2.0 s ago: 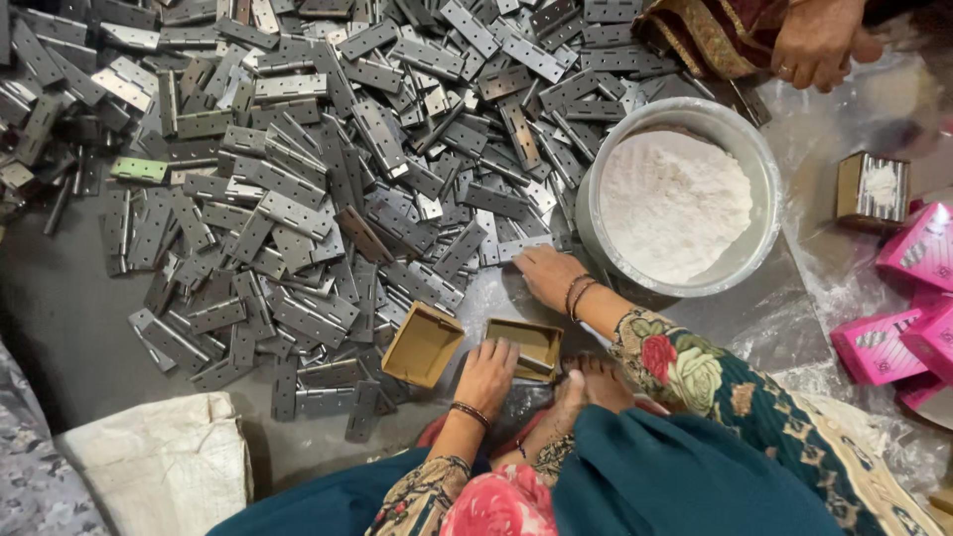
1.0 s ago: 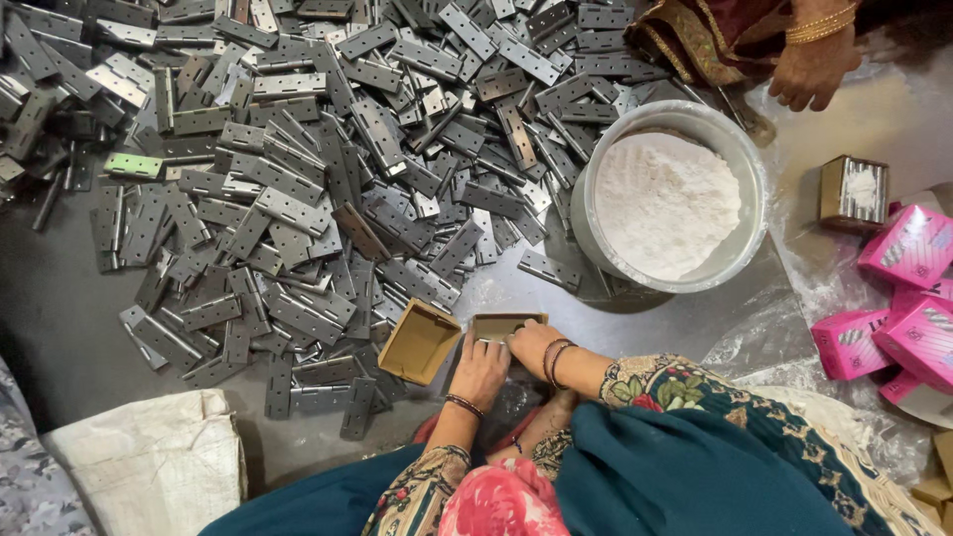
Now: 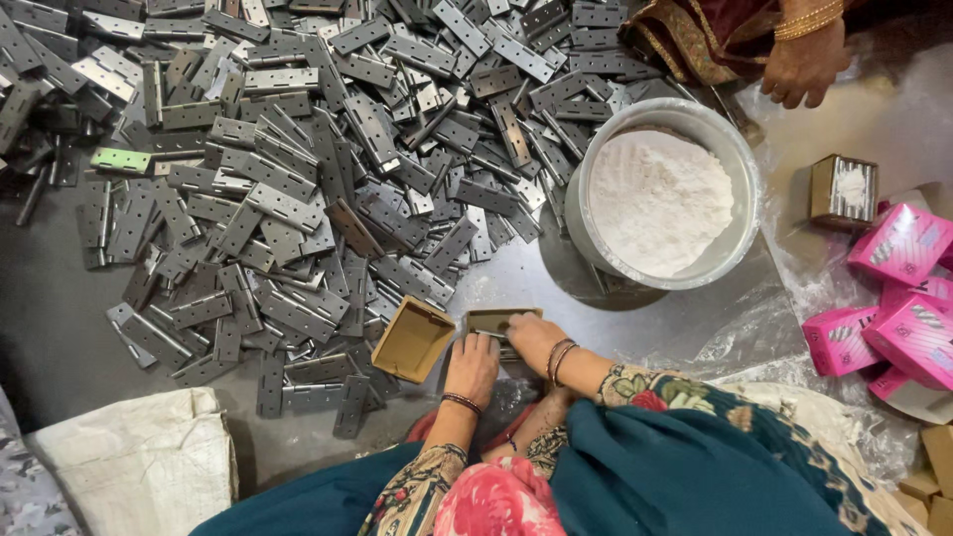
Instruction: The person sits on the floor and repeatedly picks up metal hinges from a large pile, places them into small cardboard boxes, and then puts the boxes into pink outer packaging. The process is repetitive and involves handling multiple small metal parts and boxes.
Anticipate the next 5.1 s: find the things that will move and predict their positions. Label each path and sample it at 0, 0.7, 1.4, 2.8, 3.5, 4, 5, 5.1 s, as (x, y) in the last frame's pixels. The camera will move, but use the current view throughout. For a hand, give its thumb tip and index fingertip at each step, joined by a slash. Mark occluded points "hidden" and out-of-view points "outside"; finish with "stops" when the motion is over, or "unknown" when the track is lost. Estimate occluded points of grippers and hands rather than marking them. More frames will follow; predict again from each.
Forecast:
metal hinge: (451, 244) (451, 244) (451, 244) (451, 244) (451, 240) (506, 281) (497, 335) (491, 330)
right hand: (519, 335)/(518, 332) (596, 307)/(601, 271) (595, 324)/(601, 278) (562, 292)/(566, 277) (489, 271)/(463, 248) (542, 300)/(516, 274) (518, 331)/(502, 313) (508, 343)/(497, 320)

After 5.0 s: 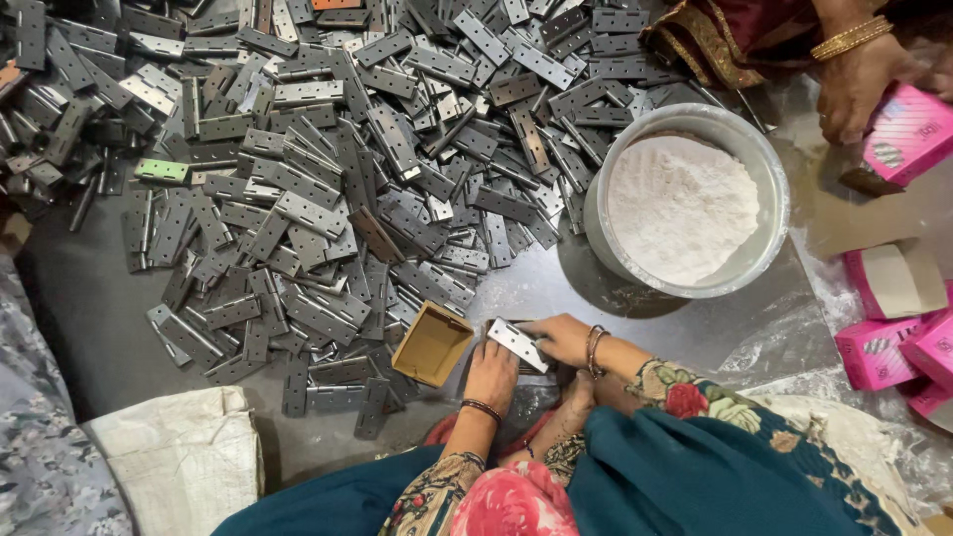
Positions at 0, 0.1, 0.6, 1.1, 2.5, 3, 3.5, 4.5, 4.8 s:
metal hinge: hidden hidden (504, 240) (504, 240) (498, 240) (584, 292) (520, 335) hidden hidden
metal hinge: hidden hidden hidden hidden hidden (498, 245) (498, 245) (525, 272) (561, 300)
left hand: (509, 368)/(511, 353) (509, 369)/(509, 355) (513, 363)/(519, 334) (514, 359)/(521, 334) (514, 365)/(522, 336) (514, 365)/(524, 335) (514, 366)/(517, 341) (516, 364)/(527, 335) (515, 365)/(526, 332)
right hand: (538, 342)/(523, 322) (528, 353)/(517, 330) (543, 347)/(537, 342) (550, 240)/(548, 226) (515, 287)/(487, 248) (593, 318)/(590, 284) (537, 339)/(535, 332) (561, 324)/(550, 293) (581, 316)/(580, 288)

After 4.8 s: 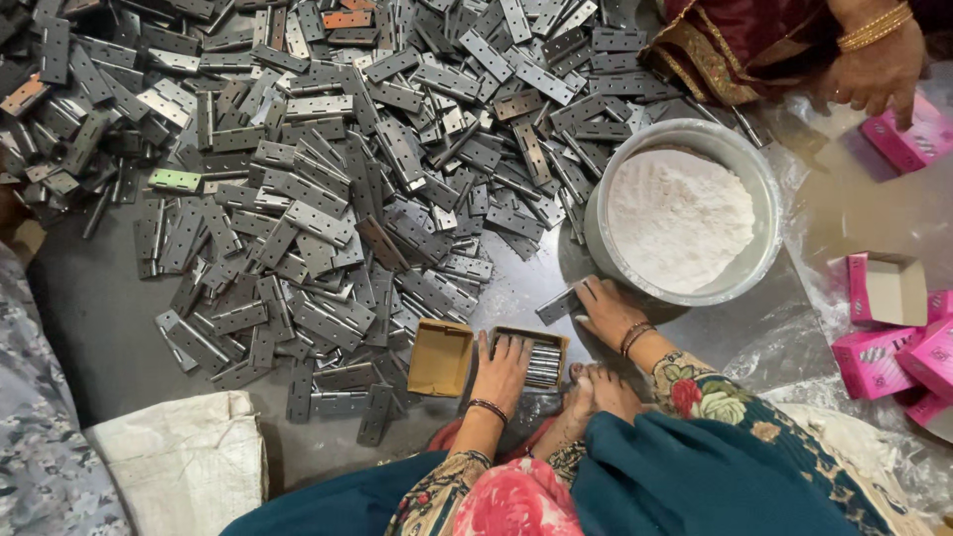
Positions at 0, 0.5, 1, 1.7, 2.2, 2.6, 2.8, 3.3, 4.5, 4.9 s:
metal hinge: (561, 305) (563, 285) (525, 343) hidden hidden hidden hidden hidden hidden hidden
metal hinge: (512, 222) (512, 222) (512, 222) (512, 222) (512, 223) (557, 287) (555, 308) (531, 334) hidden hidden
metal hinge: hidden hidden hidden hidden hidden (514, 232) (514, 232) (514, 232) (557, 268) (586, 306)
right hand: (581, 321)/(580, 292) (586, 304)/(588, 299) (560, 354)/(553, 342) (555, 357)/(548, 350) (527, 248)/(507, 218) (568, 301)/(571, 275) (573, 322)/(571, 308) (561, 345)/(553, 332) (570, 294)/(560, 278) (597, 323)/(598, 293)

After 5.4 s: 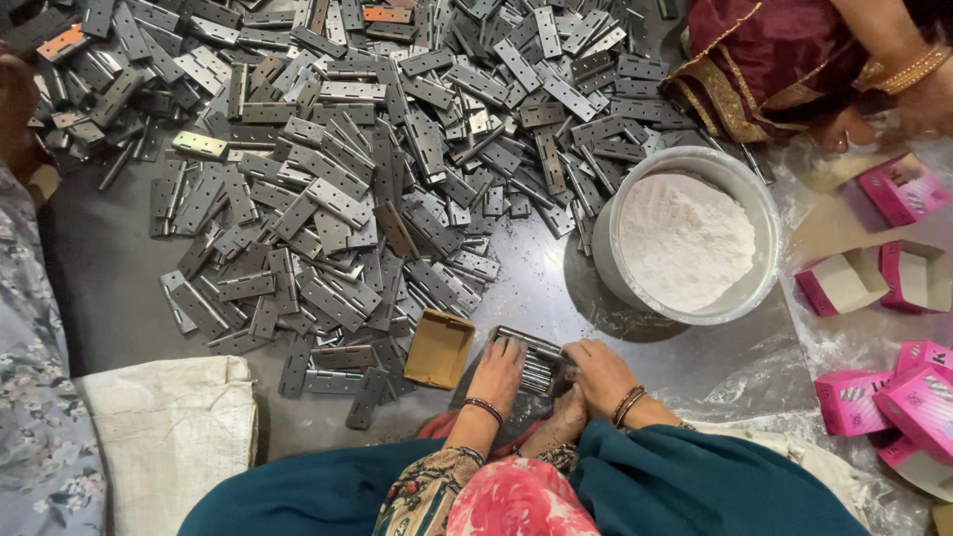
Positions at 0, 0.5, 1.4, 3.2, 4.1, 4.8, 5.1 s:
small brown cardboard box: (526, 362) (527, 360) (526, 359) (493, 382) (517, 336) (674, 347) (834, 302)
left hand: (511, 373)/(520, 341) (493, 350)/(498, 326) (495, 340)/(494, 333) (204, 210)/(190, 199) (475, 362)/(477, 337) (457, 379)/(470, 347) (468, 371)/(468, 363)
right hand: (576, 374)/(566, 353) (537, 360)/(526, 348) (537, 360)/(525, 345) unknown

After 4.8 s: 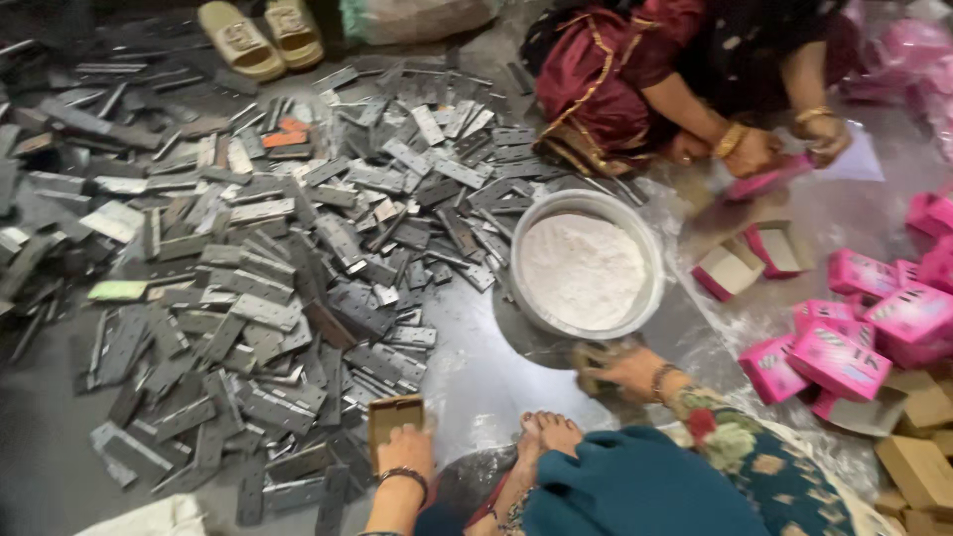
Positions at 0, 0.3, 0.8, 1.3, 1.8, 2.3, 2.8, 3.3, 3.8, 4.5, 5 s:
small brown cardboard box: (603, 368) (716, 295) (716, 295) (716, 295) (716, 295) hidden hidden hidden hidden hidden hidden
small brown cardboard box: (396, 429) (405, 429) (351, 431) (365, 423) (426, 406) (472, 414) (484, 422) (490, 415) (493, 428) (492, 427) (482, 424)
metal hinge: hidden hidden (377, 367) (397, 362) (460, 362) stops
metal hinge: hidden hidden hidden hidden (488, 329) (494, 331) (497, 337) (512, 334) hidden hidden hidden
metal hinge: hidden hidden hidden hidden hidden hidden hidden hidden (516, 340) (497, 339) hidden
left hand: (424, 455)/(430, 420) (434, 444)/(434, 437) (384, 425)/(386, 429) (381, 418)/(381, 419) (444, 436)/(445, 431) (474, 441)/(474, 432) (478, 449)/(478, 443) (477, 451)/(478, 446) (476, 456)/(479, 436) (480, 450)/(478, 443) (471, 451)/(472, 432)
right hand: (618, 390)/(580, 374) (643, 364)/(643, 357) (436, 390)/(408, 385) (446, 404)/(409, 393) (517, 387)/(481, 371) (508, 353)/(500, 322) (520, 350)/(513, 331) (517, 350)/(522, 346) (504, 442)/(503, 439) (507, 358)/(510, 347) (495, 434)/(490, 431)

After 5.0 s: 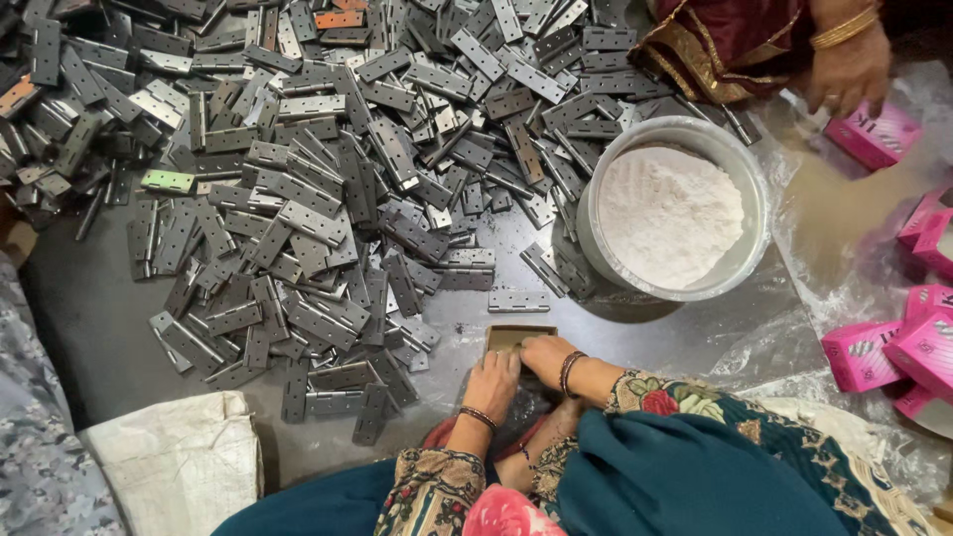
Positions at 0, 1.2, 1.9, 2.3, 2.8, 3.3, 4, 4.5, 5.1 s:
metal hinge: (518, 301) (523, 353) hidden hidden hidden hidden hidden hidden hidden
metal hinge: (543, 270) (543, 270) (535, 298) (545, 290) hidden hidden hidden hidden hidden
metal hinge: (466, 278) (466, 278) (466, 278) (466, 278) (466, 278) (466, 278) (466, 278) (503, 287) (556, 299)
metal hinge: (469, 259) (469, 259) (469, 259) (469, 259) (469, 259) (469, 259) (469, 259) (518, 268) (584, 278)
right hand: (533, 366)/(528, 362) (545, 363)/(538, 357) (551, 309)/(546, 294) (554, 308)/(559, 301) (569, 302)/(555, 289) (577, 302)/(580, 284) (530, 309)/(519, 305) (545, 309)/(516, 282) (579, 313)/(576, 296)

